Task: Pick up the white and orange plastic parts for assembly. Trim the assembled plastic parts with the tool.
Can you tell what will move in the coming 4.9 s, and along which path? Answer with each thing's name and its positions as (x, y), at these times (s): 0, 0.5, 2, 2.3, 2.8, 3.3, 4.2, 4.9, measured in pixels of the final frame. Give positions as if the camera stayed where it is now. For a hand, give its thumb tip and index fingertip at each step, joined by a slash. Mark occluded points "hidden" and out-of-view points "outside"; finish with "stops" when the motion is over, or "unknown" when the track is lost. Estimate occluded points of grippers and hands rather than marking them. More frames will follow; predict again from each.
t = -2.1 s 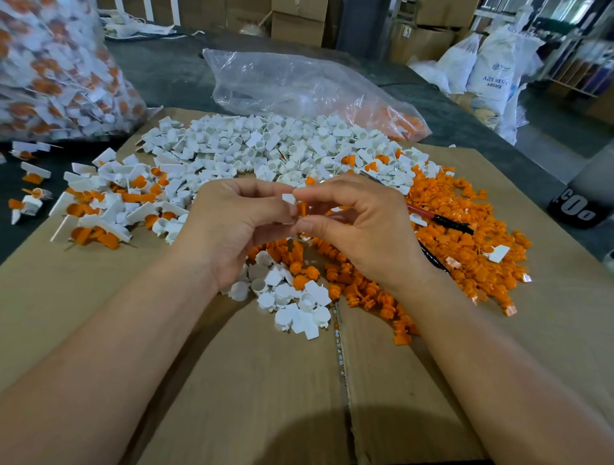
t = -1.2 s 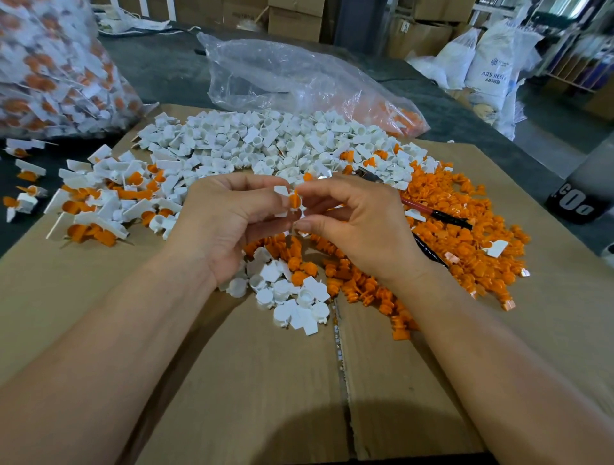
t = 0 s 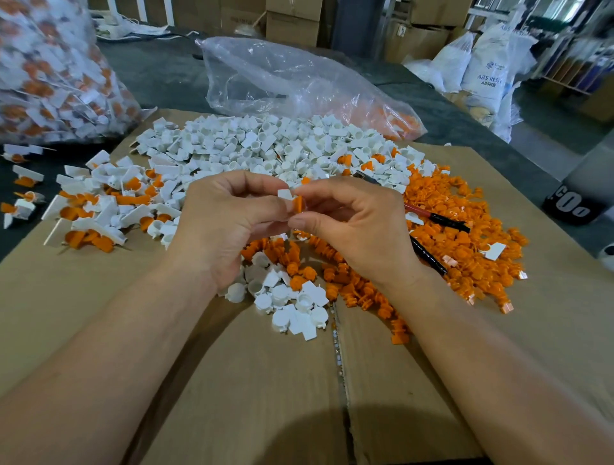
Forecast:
red-handled cutting pliers: (418, 212) (418, 212) (418, 212) (418, 212) (378, 202) (379, 139) (304, 183) (294, 192)
white and orange plastic assembly: (292, 200) (293, 205) (288, 202) (288, 200) (278, 194) (268, 174) (253, 164) (248, 172)
left hand: (303, 211)/(289, 191) (299, 215)/(289, 197) (292, 213)/(283, 195) (292, 210)/(282, 192) (285, 203)/(274, 184) (274, 184)/(260, 163) (263, 172)/(252, 157) (255, 179)/(243, 166)
right hand: (287, 215)/(288, 183) (291, 216)/(289, 198) (310, 204)/(322, 167) (366, 240)/(386, 191) (383, 242)/(404, 193) (386, 167)/(390, 161) (316, 210)/(336, 200) (308, 224)/(326, 219)

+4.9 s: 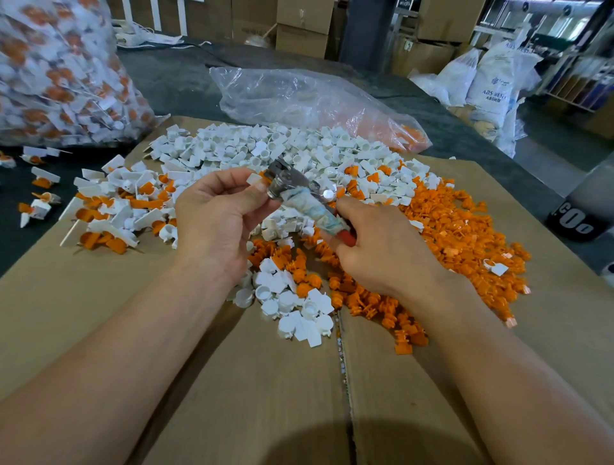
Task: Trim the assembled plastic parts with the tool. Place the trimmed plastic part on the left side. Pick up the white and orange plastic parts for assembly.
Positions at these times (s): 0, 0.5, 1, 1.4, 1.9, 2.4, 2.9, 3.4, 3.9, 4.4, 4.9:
red-handled cutting pliers: (307, 202) (317, 196) (362, 203) (365, 206) (362, 209) (364, 208) (429, 227) stops
white and orange plastic assembly: (260, 180) (272, 182) (294, 208) (299, 211) (244, 168) hidden hidden hidden hidden hidden hidden
small white plastic part: hidden hidden hidden hidden hidden hidden hidden (276, 207) (287, 211) (289, 213) (297, 215)
small orange plastic part: hidden hidden hidden hidden hidden hidden hidden hidden hidden (323, 224) (311, 219)
left hand: (266, 187)/(255, 174) (274, 186)/(266, 179) (292, 201)/(290, 199) (299, 204)/(296, 196) (238, 169)/(242, 172) (106, 163)/(140, 160) (277, 216)/(281, 205) (279, 208)/(282, 182) (289, 217)/(290, 212) (292, 220)/(291, 215) (299, 222)/(295, 222)
right hand: (315, 232)/(334, 228) (319, 224)/(340, 219) (358, 225)/(379, 193) (354, 232)/(385, 196) (352, 222)/(381, 198) (356, 220)/(376, 193) (322, 235)/(319, 231) (312, 250)/(306, 235) (318, 235)/(319, 223) (319, 232)/(319, 218) (313, 216)/(321, 214)

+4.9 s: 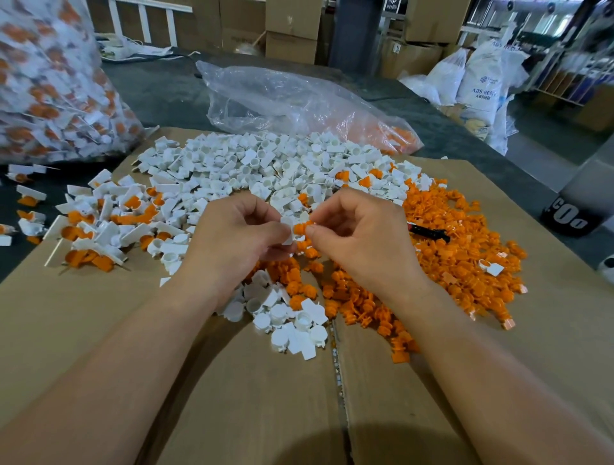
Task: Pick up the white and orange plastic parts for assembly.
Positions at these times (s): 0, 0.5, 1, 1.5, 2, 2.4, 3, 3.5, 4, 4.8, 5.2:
red-handled cutting pliers: (422, 230) (422, 230) (422, 230) (422, 230) (422, 230) (422, 230) (422, 230) (422, 230) (422, 230) (422, 230) (363, 221)
left hand: (289, 231)/(285, 231) (295, 229)/(291, 220) (293, 219)/(297, 213) (293, 225)/(299, 221) (291, 228)/(297, 222) (296, 237)/(293, 227) (294, 237)/(290, 227) (295, 238)/(290, 226) (298, 233)/(287, 222) (292, 230)/(287, 218) (295, 233)/(291, 223)
right hand: (302, 225)/(309, 223) (296, 225)/(302, 219) (297, 224)/(298, 197) (300, 230)/(299, 205) (299, 234)/(298, 208) (290, 238)/(292, 211) (290, 238)/(288, 213) (292, 238)/(290, 214) (294, 236)/(290, 210) (361, 255)/(387, 201) (376, 252)/(389, 209)

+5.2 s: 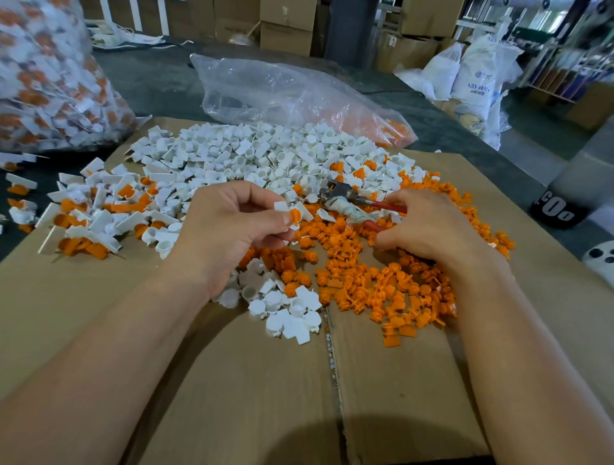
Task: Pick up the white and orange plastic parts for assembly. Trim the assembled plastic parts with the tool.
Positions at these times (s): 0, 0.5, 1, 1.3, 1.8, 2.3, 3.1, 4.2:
red-handled cutting pliers: (357, 209) (361, 164) (325, 171) (294, 187) (292, 191) (285, 193) (279, 201) (277, 203)
small white plastic part: (282, 207) (269, 196) (243, 176) (234, 170) (238, 172) (237, 177) (232, 183) (230, 185)
small orange plastic part: (295, 216) (284, 200) (258, 177) (249, 172) (251, 175) (247, 180) (242, 183) (239, 185)
left hand: (291, 221)/(286, 211) (282, 210)/(278, 194) (262, 182)/(253, 171) (249, 176)/(241, 169) (253, 179)/(246, 172) (251, 184)/(246, 175) (249, 192)/(244, 184) (244, 200)/(241, 187)
right hand: (370, 242)/(383, 200) (384, 204)/(380, 154) (330, 196)/(344, 180) (306, 217)/(318, 178) (302, 219)/(316, 194) (294, 229)/(323, 228) (292, 233)/(315, 232) (291, 237)/(316, 236)

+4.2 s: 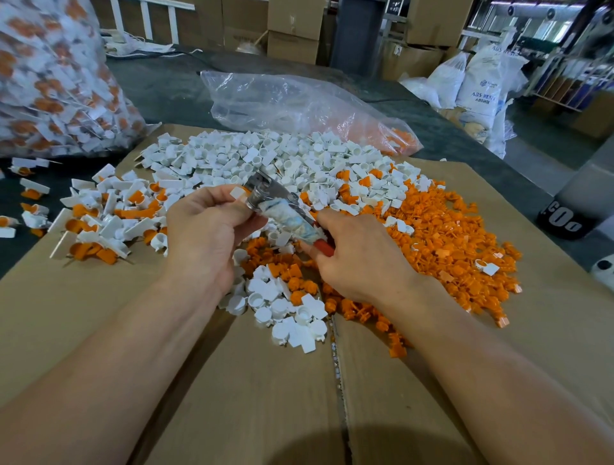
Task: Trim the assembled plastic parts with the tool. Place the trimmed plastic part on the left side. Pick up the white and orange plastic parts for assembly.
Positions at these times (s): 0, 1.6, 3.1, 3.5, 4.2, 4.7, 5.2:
red-handled cutting pliers: (286, 213) (370, 210) (413, 225) stops
small white plastic part: hidden hidden (281, 211) (285, 216) (282, 221) (296, 217) (297, 208)
left hand: (252, 208)/(249, 195) (164, 162)/(171, 162) (297, 217)/(288, 205) (288, 228)/(298, 203) (282, 232)/(290, 219) (302, 223)/(310, 206) (305, 224)/(304, 197)
right hand: (297, 244)/(322, 244) (358, 232)/(393, 209) (296, 244)/(292, 232) (316, 223)/(305, 218) (314, 220)/(306, 204) (298, 220)/(302, 211) (301, 220)/(297, 216)

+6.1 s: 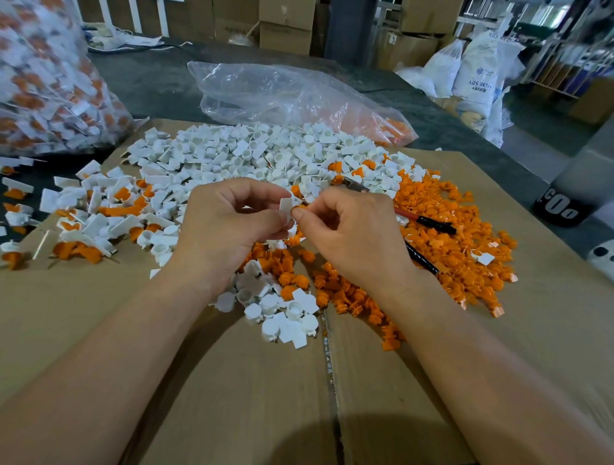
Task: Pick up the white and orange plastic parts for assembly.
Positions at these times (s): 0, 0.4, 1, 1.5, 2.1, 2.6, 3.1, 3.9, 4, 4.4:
small white plastic part: (286, 208) (292, 213) (284, 203) (285, 210) (273, 201) (275, 205) (273, 203) (274, 212) stops
small orange plastic part: (298, 208) (301, 211) (295, 206) (295, 213) (284, 210) (287, 212) (287, 212) (287, 218) stops
left hand: (291, 215)/(293, 197) (298, 217)/(303, 203) (291, 210)/(291, 194) (291, 217)/(294, 202) (279, 216)/(279, 202) (286, 223)/(284, 207) (285, 218)/(279, 203) (287, 232)/(280, 221) (287, 232)/(278, 221) (286, 227)/(280, 220)
right hand: (294, 206)/(305, 222) (297, 214)/(309, 233) (294, 209)/(299, 219) (296, 216)/(305, 228) (277, 218)/(275, 188) (286, 218)/(279, 189) (280, 231)/(286, 188) (280, 227)/(274, 201) (281, 225)/(277, 207) (284, 222)/(276, 202)

